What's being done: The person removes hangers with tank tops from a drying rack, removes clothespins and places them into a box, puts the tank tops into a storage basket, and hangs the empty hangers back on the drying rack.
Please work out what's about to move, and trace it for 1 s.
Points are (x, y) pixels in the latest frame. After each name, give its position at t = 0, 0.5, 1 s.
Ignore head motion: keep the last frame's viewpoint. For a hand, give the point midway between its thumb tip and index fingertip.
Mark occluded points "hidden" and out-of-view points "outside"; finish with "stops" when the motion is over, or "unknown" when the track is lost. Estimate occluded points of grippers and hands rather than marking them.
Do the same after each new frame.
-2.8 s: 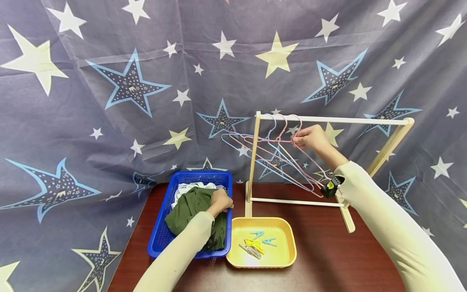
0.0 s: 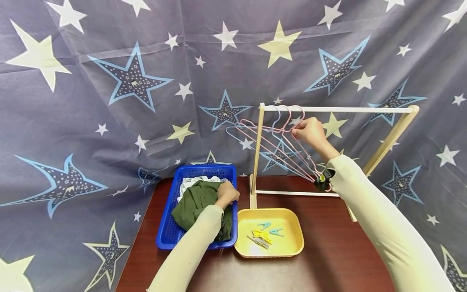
right hand: (286, 132) (287, 128) (298, 122)

